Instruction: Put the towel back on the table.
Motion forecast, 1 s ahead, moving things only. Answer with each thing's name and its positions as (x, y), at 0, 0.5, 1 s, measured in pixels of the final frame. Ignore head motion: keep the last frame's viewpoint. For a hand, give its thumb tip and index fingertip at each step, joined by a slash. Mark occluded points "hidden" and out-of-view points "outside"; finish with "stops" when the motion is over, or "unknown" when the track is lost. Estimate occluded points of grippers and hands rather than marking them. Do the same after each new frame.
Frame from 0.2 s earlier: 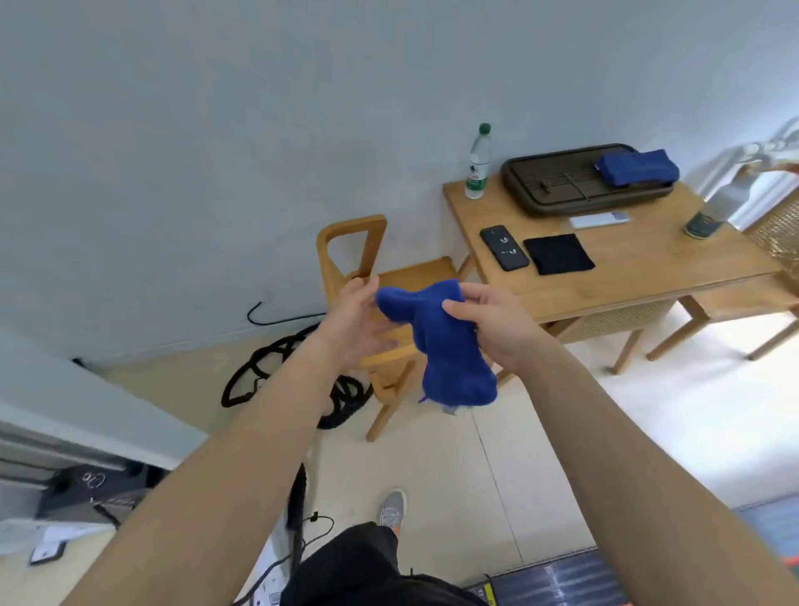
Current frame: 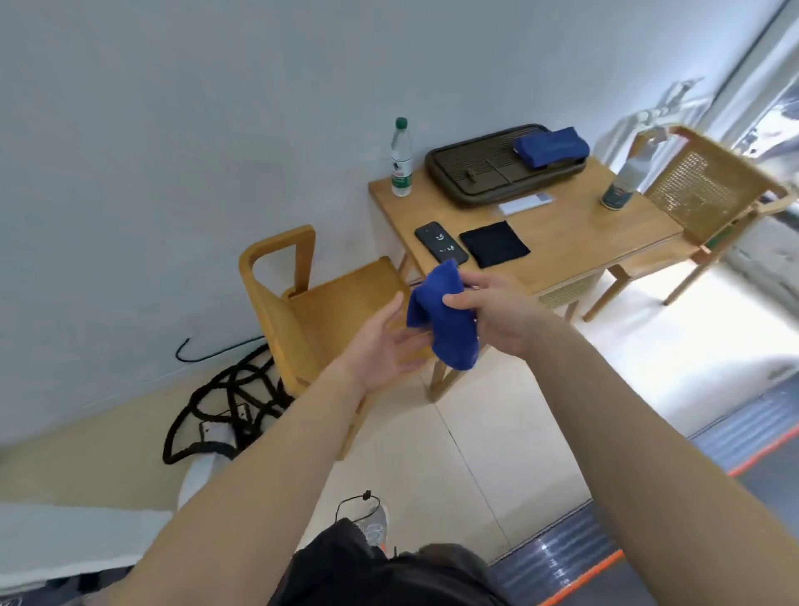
blue towel: (446, 315) (541, 273) (594, 234)
left hand: (412, 299)/(426, 311) (527, 247)/(540, 261) (576, 224)/(551, 205)
right hand: (445, 303)/(433, 285) (561, 254)/(549, 236) (611, 224)/(622, 203)

